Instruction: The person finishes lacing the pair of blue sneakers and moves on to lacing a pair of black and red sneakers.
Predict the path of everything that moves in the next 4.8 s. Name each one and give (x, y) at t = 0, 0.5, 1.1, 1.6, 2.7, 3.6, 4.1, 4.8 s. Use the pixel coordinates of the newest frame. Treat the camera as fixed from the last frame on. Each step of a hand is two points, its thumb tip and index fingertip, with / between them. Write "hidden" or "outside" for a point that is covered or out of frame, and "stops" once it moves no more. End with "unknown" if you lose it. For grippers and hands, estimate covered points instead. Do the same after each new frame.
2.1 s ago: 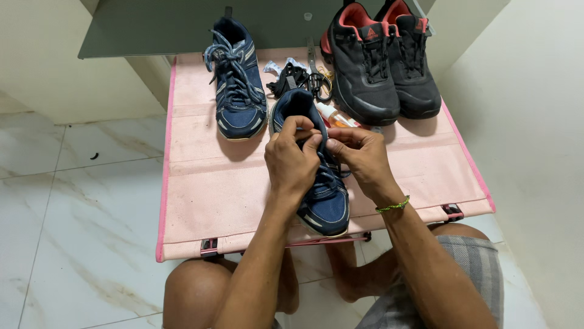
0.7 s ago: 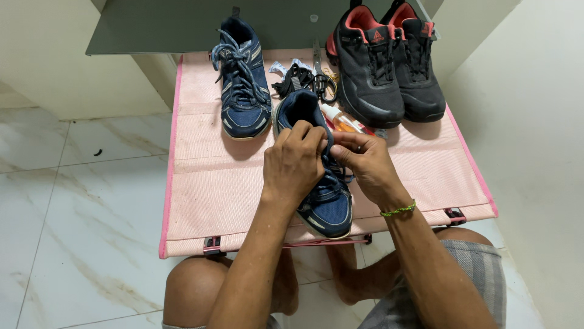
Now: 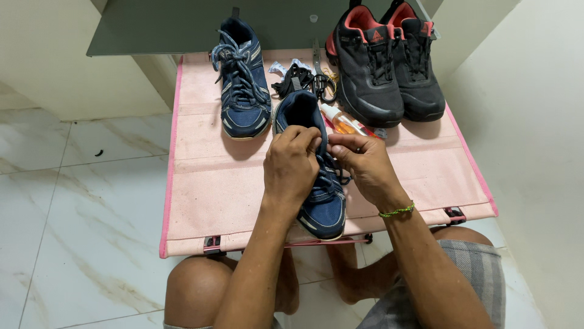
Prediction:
navy blue sneaker: (311, 166) (313, 167) (309, 166) (307, 169) (300, 170) (300, 172) (300, 170) (303, 169)
blue shoelace: (326, 178) (328, 178) (314, 187) (314, 183) (313, 182) (311, 175) (313, 181) (321, 181)
left hand: (319, 136)/(319, 137) (322, 138)/(320, 139) (318, 143)/(309, 139) (314, 141)/(311, 145) (299, 136)/(298, 142) (291, 138)/(298, 120) (299, 142)/(310, 133) (308, 139)/(318, 135)
right hand: (330, 150)/(329, 137) (327, 148)/(328, 137) (317, 163)/(312, 142) (313, 162)/(321, 137) (322, 111)/(324, 111) (319, 134)/(318, 131) (310, 145)/(308, 133) (322, 151)/(328, 133)

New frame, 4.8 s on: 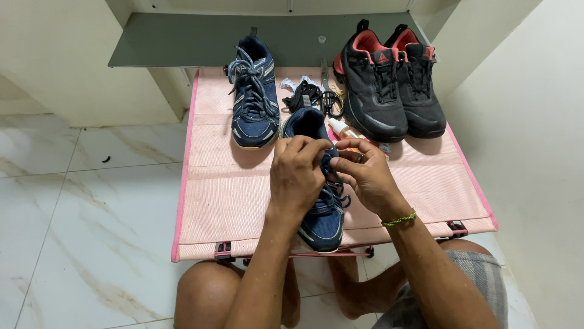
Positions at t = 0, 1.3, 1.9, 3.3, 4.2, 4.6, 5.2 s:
left hand: (320, 151)/(329, 148) (322, 147)/(318, 123) (324, 150)/(330, 149) (325, 156)/(329, 150) (324, 154)/(329, 153) stops

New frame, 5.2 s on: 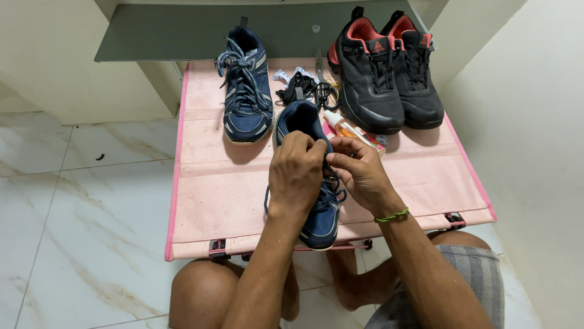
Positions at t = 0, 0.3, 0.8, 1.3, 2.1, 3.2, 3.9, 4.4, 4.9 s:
left hand: (314, 143)/(320, 151) (315, 145)/(322, 149) (307, 129)/(312, 128) (316, 146)/(313, 146) (325, 143)/(324, 140) (318, 150)/(320, 148) (311, 150)/(314, 152) (317, 149)/(316, 153) (321, 152)/(317, 154)

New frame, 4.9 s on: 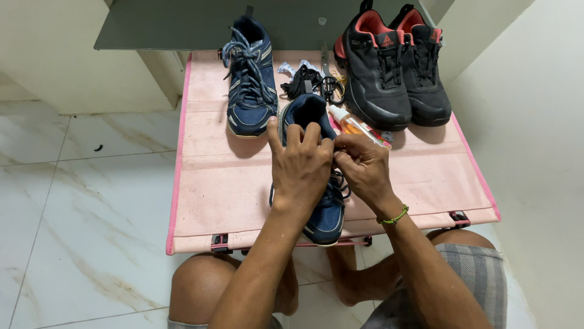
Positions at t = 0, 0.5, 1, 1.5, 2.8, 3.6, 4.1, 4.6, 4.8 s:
blue shoelace: (335, 185) (331, 183) (332, 181) (332, 181) (331, 181) (331, 182) (329, 182) (323, 178) (323, 177)
left hand: (326, 147)/(322, 148) (319, 143)/(326, 146) (325, 141)/(327, 144) (323, 139)/(324, 147) (325, 138)/(328, 145) (328, 139)/(324, 146) (318, 139)/(320, 145) (315, 138)/(313, 141) (317, 139)/(312, 143)
right hand: (333, 151)/(328, 146) (341, 158)/(330, 146) (341, 155)/(333, 144) (341, 159)/(337, 138) (335, 143)/(335, 144) (336, 142)/(332, 144) (332, 150)/(330, 143) (326, 156)/(326, 141) (325, 152)/(328, 137)

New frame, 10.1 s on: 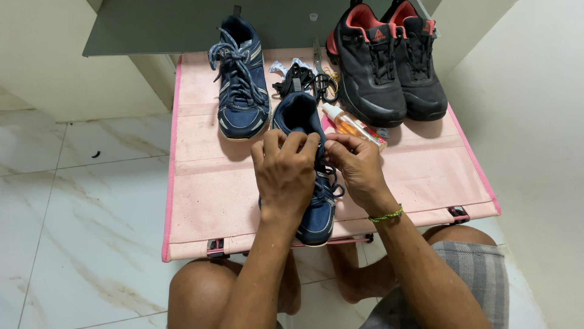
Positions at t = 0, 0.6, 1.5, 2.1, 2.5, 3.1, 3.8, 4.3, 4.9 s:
left hand: (308, 140)/(317, 136) (318, 141)/(310, 150) (319, 145)/(309, 152) (309, 138)/(312, 156) (312, 137)/(311, 148) (315, 140)/(311, 145) (299, 134)/(311, 126) (313, 141)/(311, 152) (307, 141)/(312, 141)

